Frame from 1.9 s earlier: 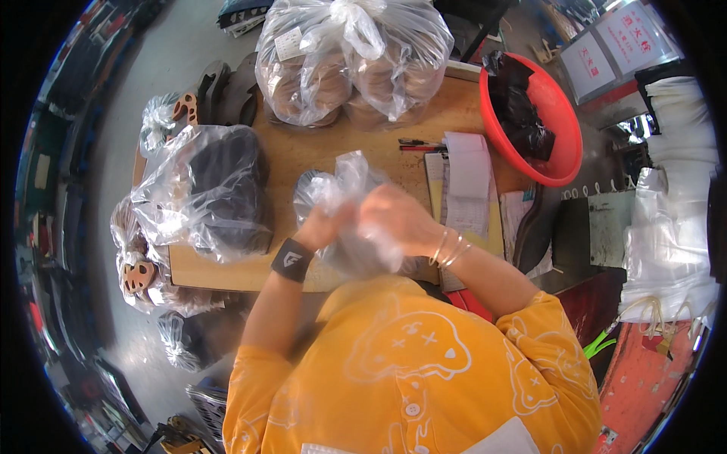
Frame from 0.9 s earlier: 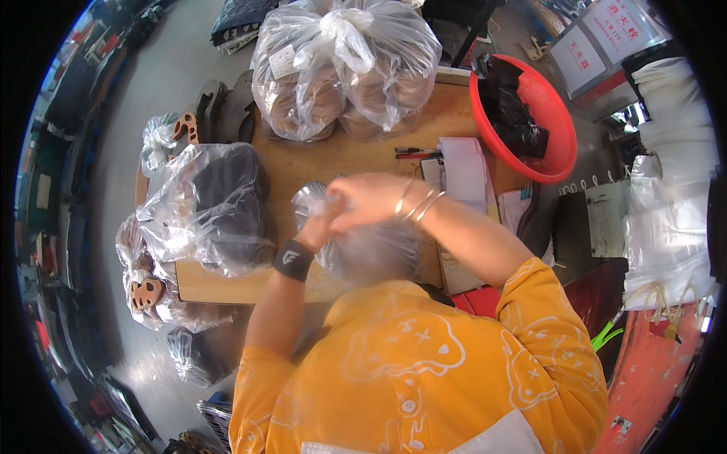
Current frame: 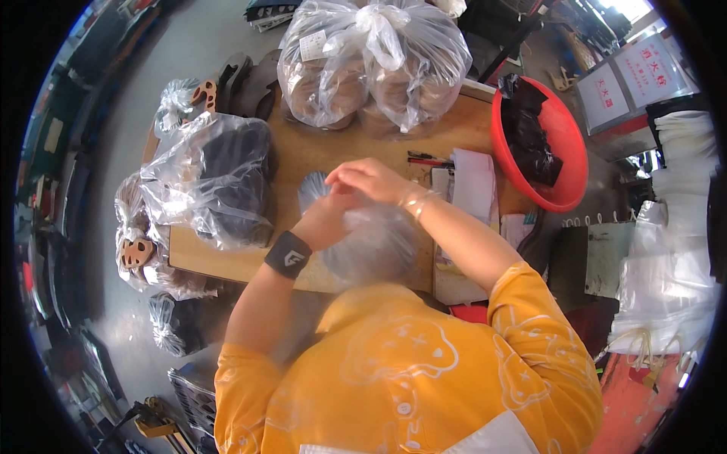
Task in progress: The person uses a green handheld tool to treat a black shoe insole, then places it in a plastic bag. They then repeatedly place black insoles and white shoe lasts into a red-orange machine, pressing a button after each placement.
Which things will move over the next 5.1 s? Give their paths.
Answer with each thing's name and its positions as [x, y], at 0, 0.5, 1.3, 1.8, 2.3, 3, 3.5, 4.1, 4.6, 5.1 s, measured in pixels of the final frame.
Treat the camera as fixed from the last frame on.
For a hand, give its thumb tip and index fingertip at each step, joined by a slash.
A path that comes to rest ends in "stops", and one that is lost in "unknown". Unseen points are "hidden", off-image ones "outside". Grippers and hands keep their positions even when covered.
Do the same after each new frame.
small clear bag of black insoles: [361, 233] [368, 228] [360, 220] [352, 222] [355, 218] [360, 216] [366, 213] [368, 219] [363, 217] [357, 213]
left hand: [349, 221]/[355, 211] [349, 202]/[347, 200] [330, 238]/[323, 240] [333, 241]/[325, 251] [383, 211]/[374, 189] [370, 205]/[367, 201] [355, 210]/[356, 216] [357, 197]/[362, 201] [370, 210]/[368, 206] [368, 199]/[365, 185]
right hand: [343, 189]/[335, 187] [367, 191]/[355, 174] [375, 179]/[381, 176] [364, 204]/[375, 199] [389, 178]/[387, 185] [368, 187]/[375, 190] [370, 201]/[379, 200] [361, 200]/[356, 179] [392, 215]/[390, 212] [376, 200]/[363, 182]

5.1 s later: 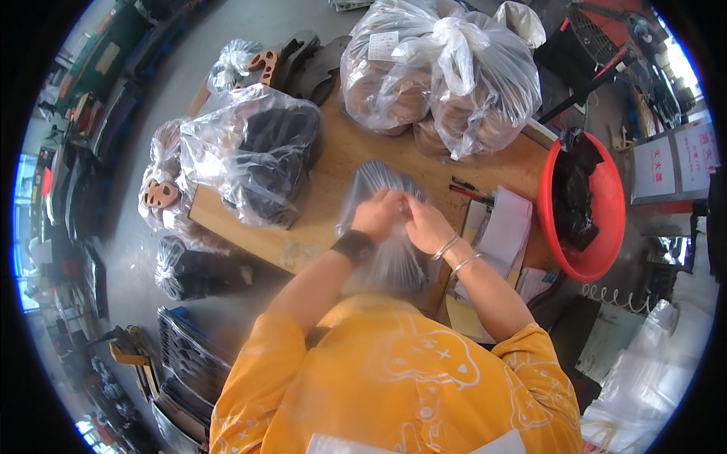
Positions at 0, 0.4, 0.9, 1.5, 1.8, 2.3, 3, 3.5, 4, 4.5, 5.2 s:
small clear bag of black insoles: [384, 227] [394, 228] [396, 230] [352, 222] [352, 222] [352, 222] [352, 222] [394, 226] [394, 235] [268, 285] [215, 188]
large clear bag of black insoles: [256, 155] [256, 155] [256, 155] [253, 154] [243, 149] [219, 153] [211, 149] [233, 148] stops
left hand: [399, 214]/[401, 200] [395, 220]/[397, 214] [382, 248]/[396, 238] [237, 177]/[234, 169] [233, 205]/[233, 183] [221, 230]/[217, 185] [215, 255]/[216, 241] [188, 206]/[189, 200] [226, 265]/[229, 255] [235, 318]/[252, 304] [209, 241]/[210, 229]
right hand: [408, 218]/[400, 197] [407, 211]/[402, 210] [410, 209]/[406, 206] [259, 160]/[257, 145] [236, 154]/[241, 139] [243, 151]/[238, 131] [304, 86]/[319, 61] [397, 241]/[416, 206] [406, 230]/[412, 215] [271, 289]/[267, 278] [212, 164]/[215, 145]

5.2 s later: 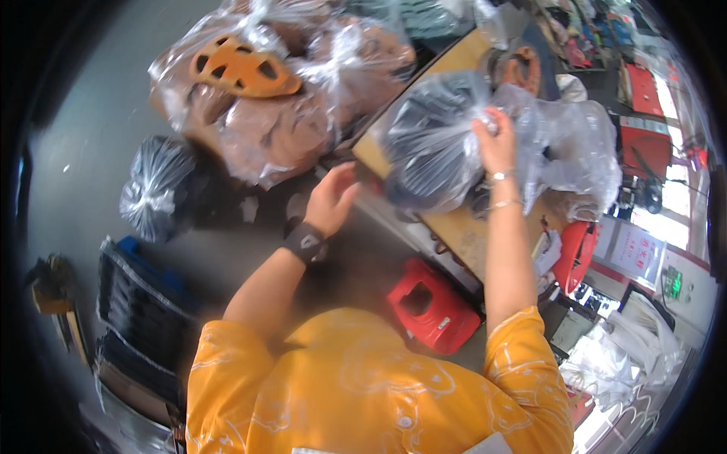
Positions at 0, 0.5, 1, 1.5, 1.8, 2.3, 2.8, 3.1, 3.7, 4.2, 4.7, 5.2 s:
crumpled white paper: hidden [259, 245] [314, 270] [421, 356] [526, 417] [583, 332] [604, 280] [584, 256] hidden hidden hidden hidden
left hand: [351, 192]/[347, 172] [262, 244]/[260, 238] [299, 271]/[302, 268] [393, 327]/[406, 318] [539, 408]/[531, 408] [546, 331]/[543, 326] [599, 282]/[603, 278] [577, 260]/[585, 257] [498, 424]/[501, 427] outside stops
right hand: [475, 125]/[492, 111] [345, 300]/[348, 282] [322, 300]/[327, 282] [377, 319]/[374, 313] [504, 379]/[517, 375] [465, 359]/[468, 349] [484, 364]/[481, 357] [466, 368]/[461, 363] [378, 434]/[378, 433] outside outside outside

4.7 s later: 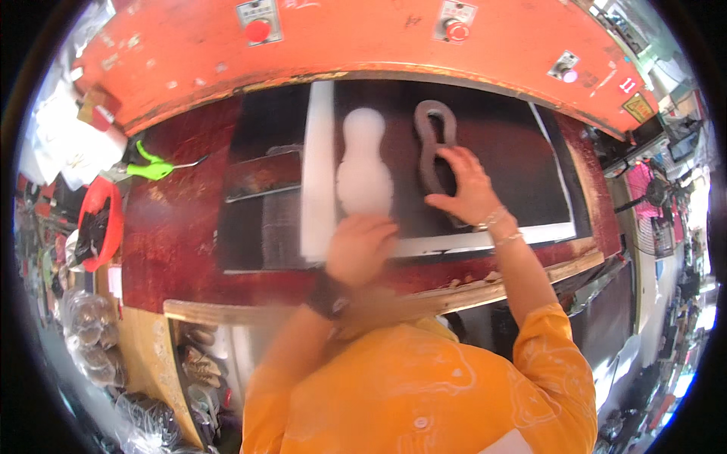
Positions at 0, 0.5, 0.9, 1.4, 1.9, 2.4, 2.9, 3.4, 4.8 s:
sole-shaped cutting die: [441, 157] [422, 155] [418, 158] stops
dark red sliding press table: [369, 267] [369, 267] [369, 267] [369, 267] [398, 227] [415, 164] [400, 139] [404, 148] [417, 214]
left hand: [388, 240]/[392, 227] [390, 244]/[393, 231] [393, 244]/[394, 232] [388, 249]/[392, 237] [390, 263]/[394, 251] [378, 186]/[379, 174] [377, 156]/[377, 148] [379, 161]/[377, 158] [415, 243]/[421, 222]
right hand: [433, 200]/[446, 151] [410, 192]/[412, 152] [404, 196]/[405, 156] [453, 185]/[460, 155] [476, 195]/[482, 169] [568, 61]/[590, 67] [475, 153]/[473, 138] [467, 173]/[465, 156] [507, 112]/[530, 94]

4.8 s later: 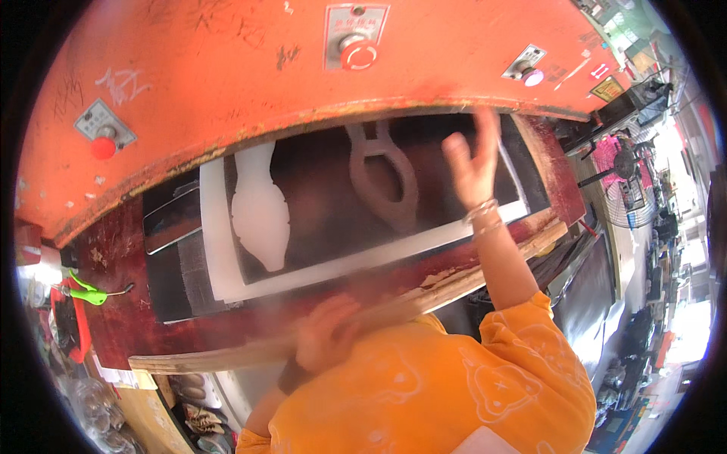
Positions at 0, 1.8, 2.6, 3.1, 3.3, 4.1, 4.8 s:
sole-shaped cutting die: [382, 170] [402, 170] [430, 156] [428, 151] [428, 150] [425, 143] [476, 155]
dark red sliding press table: [352, 286] [369, 308] [366, 273] [362, 198] [368, 189] [372, 247] [391, 297]
left hand: [354, 324]/[355, 305] [360, 339]/[347, 343] [349, 305]/[342, 306] [316, 223]/[303, 231] [313, 218]/[298, 227] [333, 279]/[317, 288] [352, 333]/[339, 337]
right hand: [451, 141]/[481, 110] [412, 228]/[400, 177] [470, 124]/[496, 100] [495, 116]/[511, 110] [438, 197]/[437, 187] [426, 173]/[444, 135] [469, 197]/[474, 161]

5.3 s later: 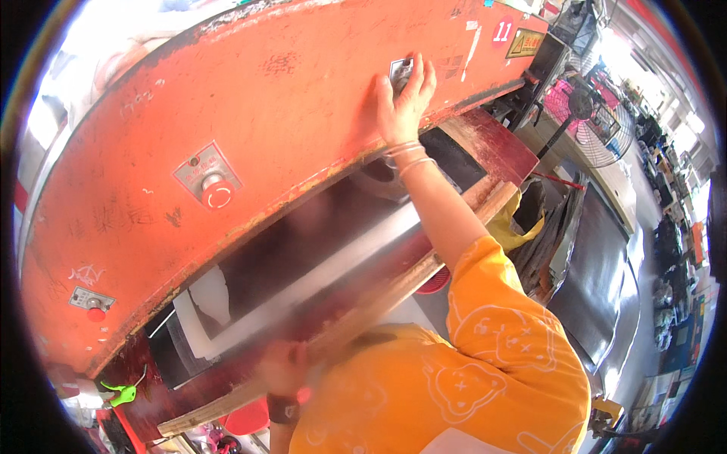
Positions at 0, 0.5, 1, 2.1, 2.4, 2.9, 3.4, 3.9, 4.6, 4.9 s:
sole-shaped cutting die: [381, 179] hidden hidden [489, 197] [495, 208] stops
black material sheet: [298, 244] [298, 244] [298, 244] [374, 280] [374, 295] [477, 301] [437, 280] [457, 298] [418, 331] [380, 356]
dark red sliding press table: [335, 293] [355, 236] [380, 249] [486, 324] stops
stack of black cut insoles: hidden hidden hidden hidden hidden hidden [467, 286] [438, 319] [374, 363] [243, 311]
left hand: [300, 345]/[295, 348] [263, 310]/[257, 319] [266, 316]/[261, 326] [272, 398]/[244, 386] [234, 383]/[214, 372] [273, 441]/[244, 431] [467, 291]/[488, 262] [426, 345]/[445, 311] [389, 392]/[408, 360] [247, 347]/[218, 324]
right hand: [385, 84]/[425, 59] [369, 262]/[365, 252] [370, 279]/[370, 261] [488, 223]/[485, 195] [462, 223]/[463, 205] [509, 269]/[505, 262] [501, 281]/[494, 291] [476, 318]/[457, 329] [449, 358]/[420, 366] [450, 355]/[421, 357]

